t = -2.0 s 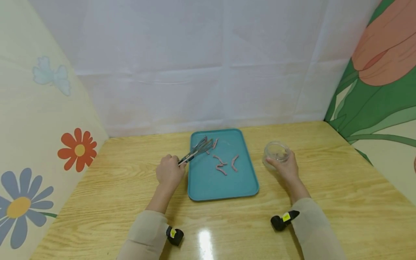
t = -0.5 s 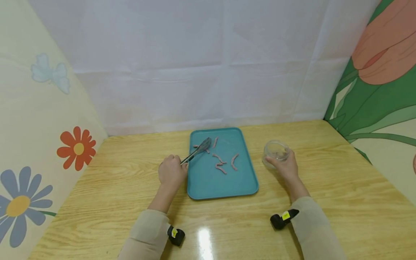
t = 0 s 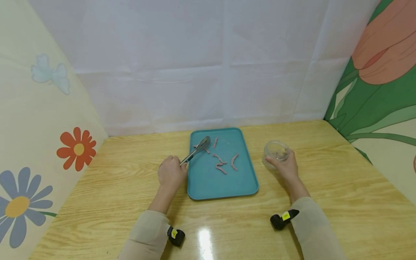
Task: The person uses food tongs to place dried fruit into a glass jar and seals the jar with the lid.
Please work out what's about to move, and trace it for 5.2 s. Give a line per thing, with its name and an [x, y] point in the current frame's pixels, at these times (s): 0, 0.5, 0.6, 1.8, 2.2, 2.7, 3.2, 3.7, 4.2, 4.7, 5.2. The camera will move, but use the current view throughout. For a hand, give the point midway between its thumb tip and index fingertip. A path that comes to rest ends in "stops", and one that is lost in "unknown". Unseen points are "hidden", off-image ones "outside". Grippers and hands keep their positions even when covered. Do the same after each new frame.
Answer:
metal food tongs: [194, 152] [192, 151] [192, 151] [204, 137] [213, 135] [225, 135] [236, 140] [235, 146] [231, 149] [227, 148] [221, 148]
left hand: [175, 166] [175, 165] [175, 164] [187, 151] [196, 148] [208, 150] [218, 154] [217, 160] [214, 161] [210, 160] [203, 160]

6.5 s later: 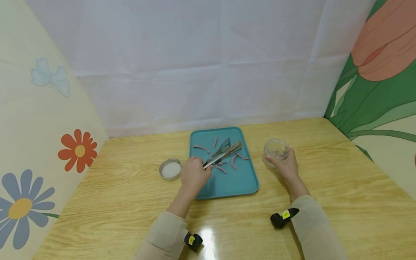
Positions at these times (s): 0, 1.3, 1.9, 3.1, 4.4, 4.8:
metal food tongs: [218, 155] [220, 158] [223, 160] [231, 160] [229, 161] [227, 161]
left hand: [201, 168] [203, 170] [205, 172] [212, 169] [210, 171] [208, 172]

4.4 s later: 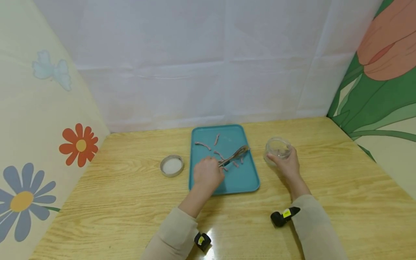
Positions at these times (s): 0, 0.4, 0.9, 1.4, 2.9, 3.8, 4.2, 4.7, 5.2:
metal food tongs: [231, 159] [229, 159] [224, 155] [229, 147] [258, 144] [260, 150] [258, 151] [258, 151] [250, 147]
pink dried fruit strip: [242, 157] [240, 157] [238, 153] [251, 129] [284, 123] [284, 135] hidden hidden hidden
left hand: [211, 168] [209, 169] [206, 167] [212, 158] [239, 157] [240, 161] [238, 161] [238, 162] [232, 161]

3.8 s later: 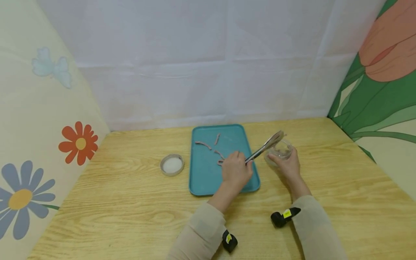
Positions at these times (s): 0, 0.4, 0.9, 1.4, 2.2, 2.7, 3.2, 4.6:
metal food tongs: [261, 150] [259, 151] [259, 151] [251, 148] [231, 143] [219, 144] [214, 151] [201, 166]
left hand: [240, 161] [239, 161] [239, 162] [233, 161] [214, 158] [202, 160] [197, 165] [182, 175]

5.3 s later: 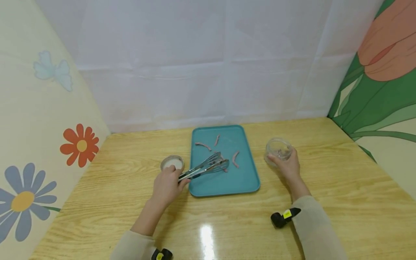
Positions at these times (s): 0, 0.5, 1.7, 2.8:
metal food tongs: [200, 169] [199, 170] [198, 169] [199, 152]
pair of pink dried fruit strips: [222, 165] [222, 164] [221, 163] [221, 139]
left hand: [179, 179] [179, 182] [178, 183] [181, 169]

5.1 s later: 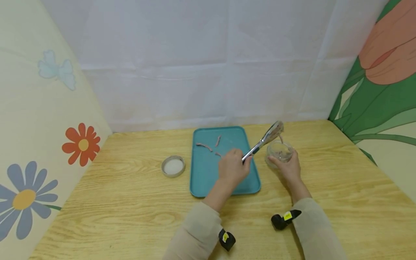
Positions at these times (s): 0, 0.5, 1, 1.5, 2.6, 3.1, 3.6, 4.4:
metal food tongs: [259, 145] [261, 152] [262, 154] [262, 155] [247, 149] [224, 142] [200, 139] [188, 141]
pair of pink dried fruit strips: [280, 135] [281, 146] [281, 149] hidden [282, 155] stops
left hand: [240, 160] [242, 164] [242, 165] [241, 167] [228, 162] [207, 154] [184, 154] [166, 151]

